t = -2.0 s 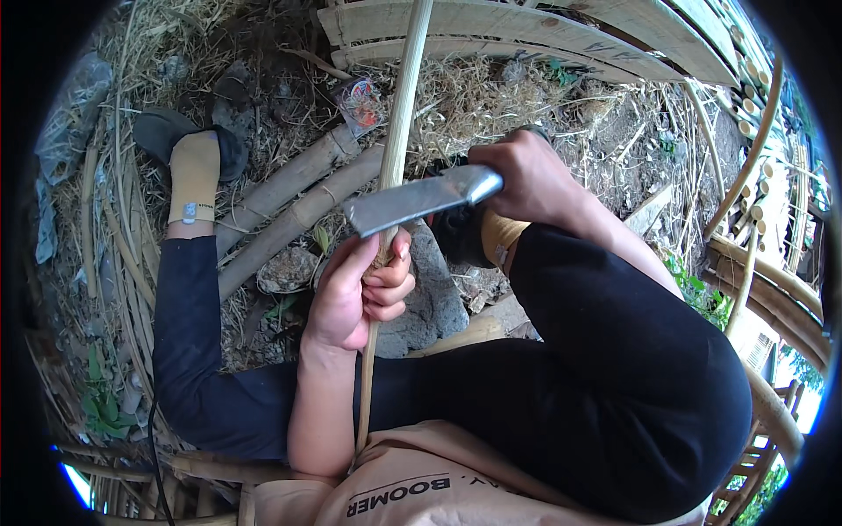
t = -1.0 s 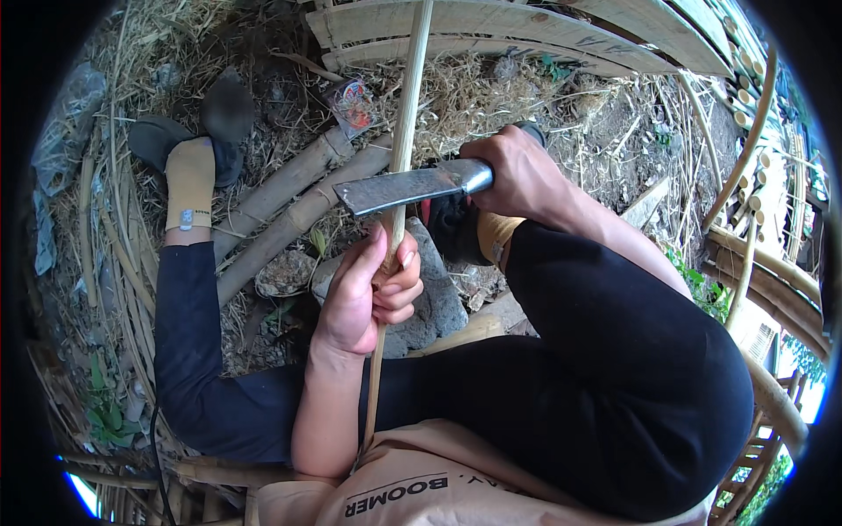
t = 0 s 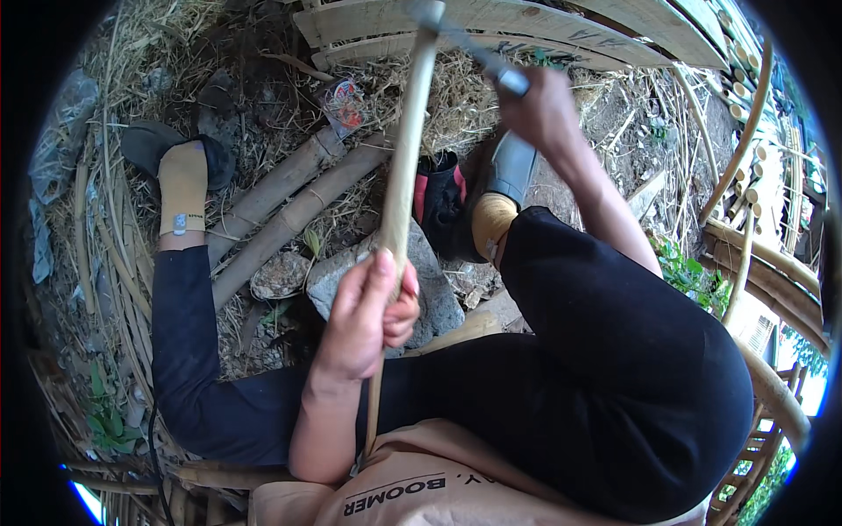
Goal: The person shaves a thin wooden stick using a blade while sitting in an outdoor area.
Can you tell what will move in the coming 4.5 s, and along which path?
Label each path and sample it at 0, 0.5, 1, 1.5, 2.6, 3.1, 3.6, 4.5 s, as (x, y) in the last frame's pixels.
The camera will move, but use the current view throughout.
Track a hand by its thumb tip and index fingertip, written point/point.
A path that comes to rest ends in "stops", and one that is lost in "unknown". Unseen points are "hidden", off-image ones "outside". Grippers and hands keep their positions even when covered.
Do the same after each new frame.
thin pale bamboo stick: (393, 239) (391, 231) (372, 229) (377, 232) (389, 232) (440, 257) (388, 235) (399, 241)
broad steel knife with metal handle: (487, 60) (449, 161) (423, 178) (436, 164) (441, 172) (554, 41) (471, 135) (448, 182)
left hand: (386, 248)/(414, 287) (373, 234)/(396, 276) (384, 230)/(393, 256) (392, 240)/(397, 267) (370, 231)/(399, 274) (421, 262)/(441, 304) (378, 243)/(402, 277) (400, 254)/(412, 283)
right hand: (507, 98)/(501, 88) (477, 168)/(471, 154) (457, 176)/(450, 161) (453, 155)/(447, 132) (472, 169)/(463, 153) (530, 58)/(546, 74) (471, 154)/(486, 146) (472, 181)/(464, 163)

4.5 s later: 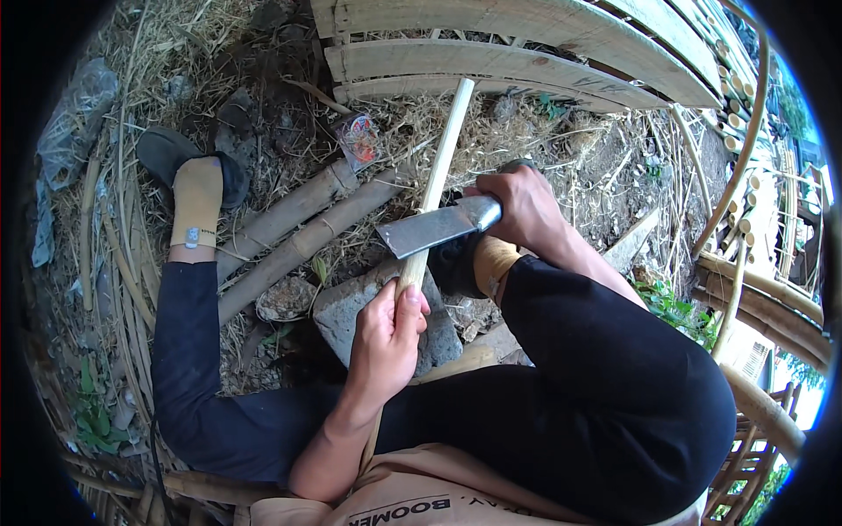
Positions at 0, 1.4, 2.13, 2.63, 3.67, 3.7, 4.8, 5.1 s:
thin pale bamboo stick: (412, 274) (396, 260) (391, 275) (400, 267) (398, 284) (391, 283) (391, 273) (389, 274)
broad steel knife with metal handle: (458, 220) (454, 226) (438, 229) (439, 228) (500, 152) (493, 159) (439, 224) (440, 221)
left hand: (413, 285)/(420, 313) (385, 266)/(406, 283) (413, 272)/(404, 273) (408, 269)/(413, 274) (408, 288)/(401, 302) (403, 285)/(397, 300) (399, 276)/(396, 280) (397, 279)/(400, 288)
right hand: (481, 220)/(474, 202) (458, 243)/(460, 230) (475, 231)/(470, 221) (477, 229)/(473, 215) (513, 173)/(517, 163) (507, 181)/(510, 170) (472, 224)/(465, 207) (471, 215)/(463, 198)

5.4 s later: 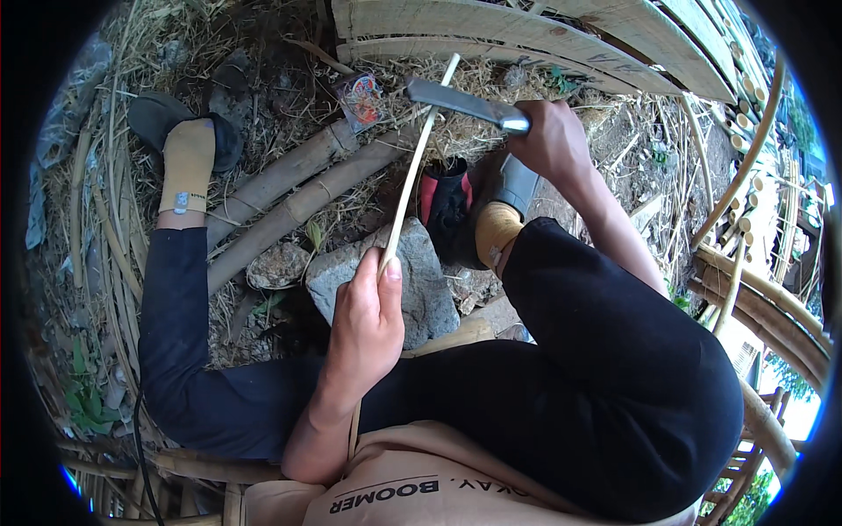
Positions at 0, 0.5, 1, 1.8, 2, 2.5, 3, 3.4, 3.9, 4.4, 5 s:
thin pale bamboo stick: (389, 254) (367, 216) (379, 227) (390, 235) (399, 238) (409, 248) (388, 239) (405, 243) (388, 246) (405, 252) (389, 238)
broad steel knife with metal handle: (489, 112) (439, 167) (430, 174) (436, 177) (445, 186) (487, 109) (443, 183) (499, 108) (433, 192) (472, 130) (438, 177)
left hand: (395, 261)/(394, 266) (369, 222)/(387, 240) (384, 237)/(395, 240) (394, 239)/(404, 247) (399, 244)/(410, 251) (410, 259)/(419, 263) (393, 247)/(403, 247) (407, 259)/(418, 260) (403, 251)/(407, 253) (405, 259)/(414, 260) (391, 243)/(390, 236)
right hand: (516, 126)/(517, 121) (476, 171)/(474, 161) (467, 164)/(467, 153) (475, 178)/(474, 162) (476, 182)/(476, 168) (497, 129)/(510, 132) (474, 179)/(475, 167) (494, 138)/(513, 139) (468, 192)/(465, 178) (497, 146)/(494, 138) (468, 181)/(468, 168)

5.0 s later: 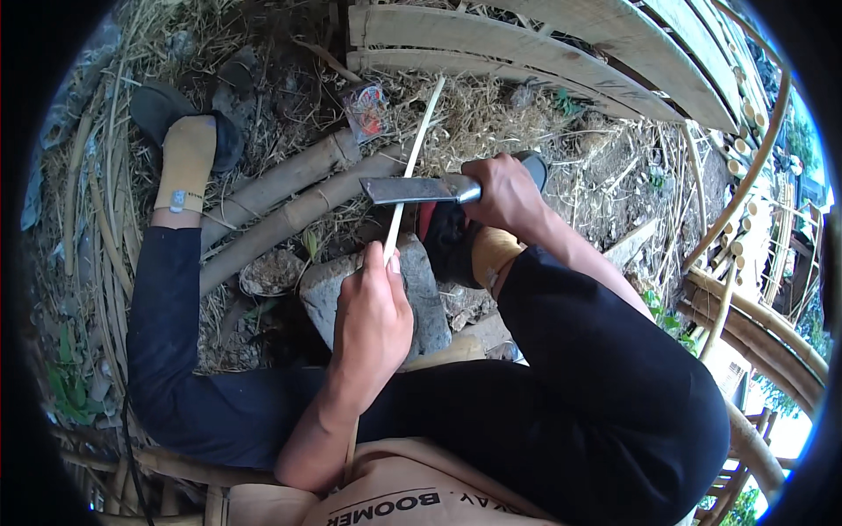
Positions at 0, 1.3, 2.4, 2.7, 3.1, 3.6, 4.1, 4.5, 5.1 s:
thin pale bamboo stick: (389, 250) (419, 286) (421, 287) (426, 289) (401, 259) (391, 253) (352, 247) (436, 284) (382, 256)
broad steel knife with metal handle: (441, 189) (510, 135) (513, 124) (549, 114) (477, 171) (462, 183) (504, 148) (532, 138) (545, 143)
left hand: (392, 255)/(391, 247) (420, 300)/(422, 287) (429, 304)/(433, 305) (435, 303)/(445, 305) (405, 272)/(420, 281) (394, 268)/(409, 277) (360, 259)/(377, 262) (436, 296)/(443, 295) (388, 269)/(398, 271)
right hand: (470, 196)/(471, 183) (536, 154)/(534, 144) (536, 147)/(535, 138) (556, 132)/(561, 131) (509, 180)/(512, 169) (498, 191)/(500, 178) (544, 167)/(552, 156) (574, 153)/(581, 141) (585, 158)/(590, 147)

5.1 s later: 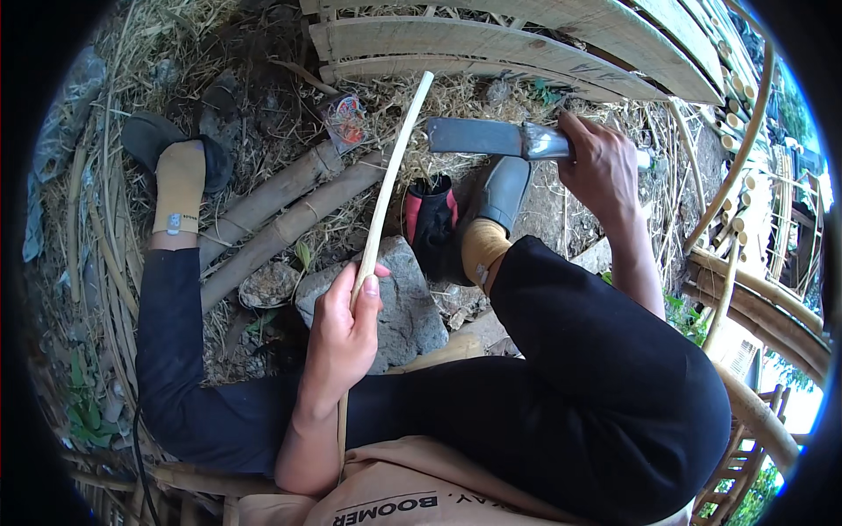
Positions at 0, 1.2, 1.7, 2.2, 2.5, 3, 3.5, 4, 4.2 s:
thin pale bamboo stick: (367, 266) (377, 260) (384, 264) (378, 258) (389, 271) (395, 259) (386, 266) (383, 282) (353, 282)
broad steel knife with metal handle: (521, 139) (441, 180) (477, 165) (428, 201) (491, 118) (451, 194) (462, 151) (510, 118) (516, 109)
left hand: (373, 278)/(384, 279) (385, 266)/(400, 272) (388, 271)/(407, 278) (388, 267)/(403, 266) (401, 282)/(414, 282) (411, 275)/(419, 264) (402, 281)/(406, 275) (392, 297)/(414, 288) (355, 291)/(389, 288)
right hand: (564, 149)/(566, 137) (476, 181)/(469, 163) (483, 178)/(487, 169) (468, 193)/(465, 179) (513, 134)/(512, 128) (465, 195)/(467, 179) (479, 149)/(478, 139) (509, 144)/(525, 151) (503, 145)/(529, 164)

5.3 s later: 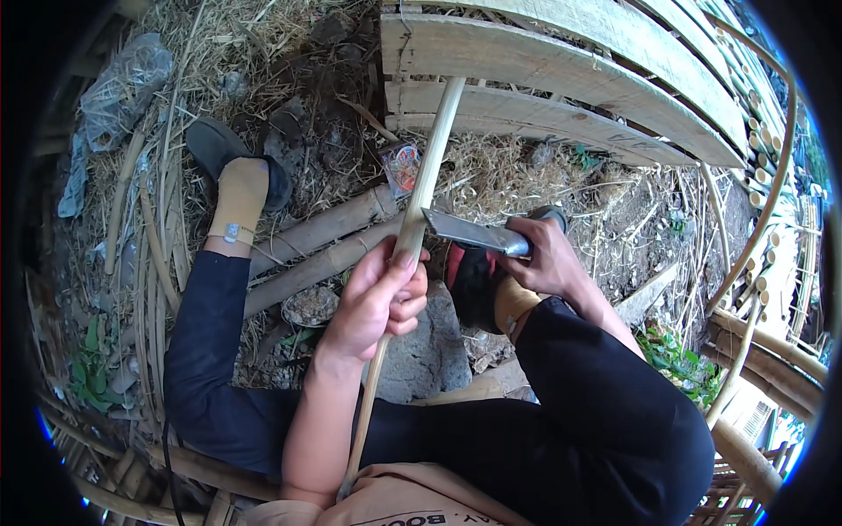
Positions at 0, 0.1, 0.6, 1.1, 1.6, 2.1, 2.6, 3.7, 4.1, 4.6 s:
thin pale bamboo stick: (407, 252) (403, 252) (421, 276) (422, 277) (436, 271) (425, 288) (431, 286) (451, 297) (449, 305) (446, 310)
broad steel knife with metal handle: (489, 238) (485, 235) (479, 226) (479, 234) (478, 233) (495, 191) (479, 238) (500, 262) (522, 226) (523, 222)
left hand: (409, 254)/(425, 260) (399, 245)/(421, 251) (421, 259)/(444, 265) (417, 275)/(436, 299) (437, 291)/(451, 304) (432, 294)/(434, 309) (434, 293)/(440, 311) (441, 296)/(454, 322) (442, 305)/(455, 334) (438, 319)/(449, 347)
right hand: (503, 257)/(513, 246) (505, 256)/(511, 241) (496, 248)/(507, 234) (499, 251)/(507, 236) (513, 238)/(512, 224) (517, 212)/(516, 206) (506, 241)/(505, 224) (517, 264)/(511, 249) (536, 237)/(535, 226) (541, 223)/(539, 213)

